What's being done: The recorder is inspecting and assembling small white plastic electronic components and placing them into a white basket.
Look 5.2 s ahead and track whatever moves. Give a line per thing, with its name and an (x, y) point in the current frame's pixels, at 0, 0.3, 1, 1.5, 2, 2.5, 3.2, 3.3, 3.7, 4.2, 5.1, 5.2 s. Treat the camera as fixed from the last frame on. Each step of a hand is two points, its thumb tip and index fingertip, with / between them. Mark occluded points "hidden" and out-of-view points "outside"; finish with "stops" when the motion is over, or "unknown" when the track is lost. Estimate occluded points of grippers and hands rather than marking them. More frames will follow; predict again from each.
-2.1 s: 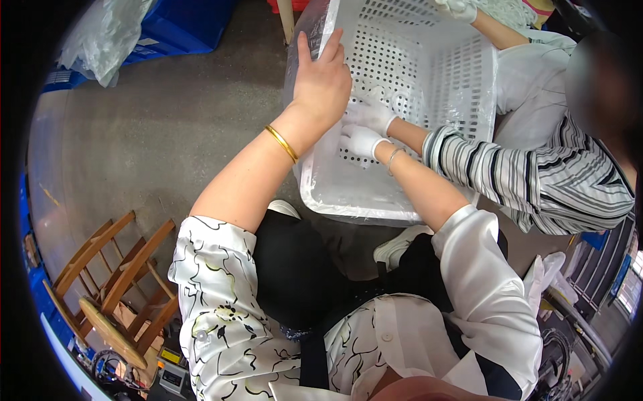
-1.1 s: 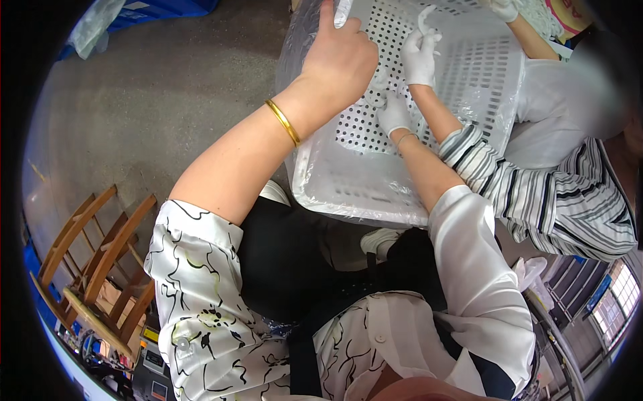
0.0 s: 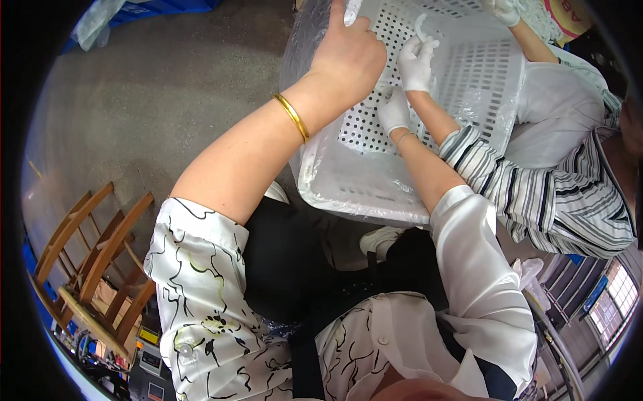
left hand: (370, 55)/(364, 51) (368, 61)/(366, 54) (370, 65)/(368, 60) (367, 53)/(366, 50) (379, 64)/(374, 63) (375, 55)/(373, 54) (380, 58)/(382, 54) (376, 60)/(378, 56) (379, 59)/(382, 55) (376, 60)/(378, 56) stops
right hand: (433, 46)/(432, 39) (426, 55)/(429, 51) (369, 79)/(379, 81) (369, 66)/(358, 63) (382, 82)/(374, 77) (361, 81)/(370, 79) (376, 69)/(380, 63) (367, 73)/(371, 66) (369, 68)/(374, 63) (374, 80)/(375, 74) (392, 92)/(403, 94) (387, 90)/(395, 97)

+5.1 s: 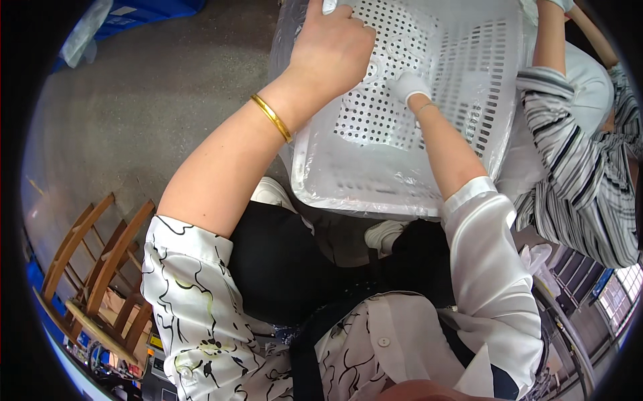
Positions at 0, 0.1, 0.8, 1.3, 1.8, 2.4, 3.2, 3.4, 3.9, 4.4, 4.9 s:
left hand: (362, 44)/(360, 44) (367, 43)/(365, 42) (365, 46)/(367, 44) (371, 44)/(374, 41) (378, 55)/(378, 42) (365, 27)/(380, 0) (450, 80)/(460, 51) (430, 111)/(429, 91) (437, 106)/(436, 91) (447, 115)/(448, 98) (451, 122)/(452, 104)
right hand: (389, 81)/(400, 82) (383, 79)/(392, 86) (372, 74)/(385, 76) (401, 67)/(410, 72) (396, 80)/(398, 80) (400, 77)/(405, 68) (529, 1)/outside outside outside outside outside

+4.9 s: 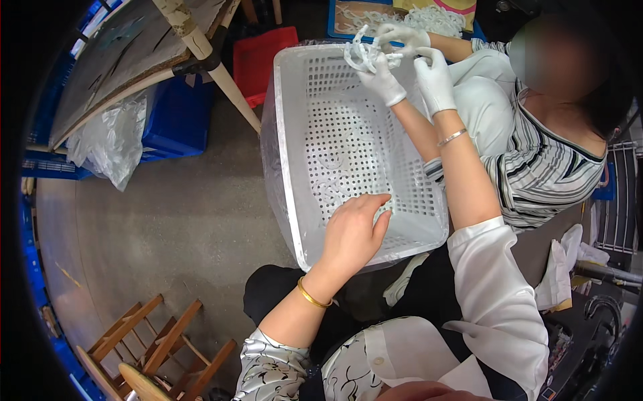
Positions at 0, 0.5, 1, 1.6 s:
small white curved plastic part: (413, 55) (430, 56) (416, 95) (402, 130)
left hand: (386, 214)/(386, 200) (388, 211)/(386, 196) (387, 225)/(384, 205) (389, 232)/(387, 213)
right hand: (419, 57)/(419, 50) (442, 40)/(434, 41) (414, 102)/(406, 110) (407, 126)/(398, 135)

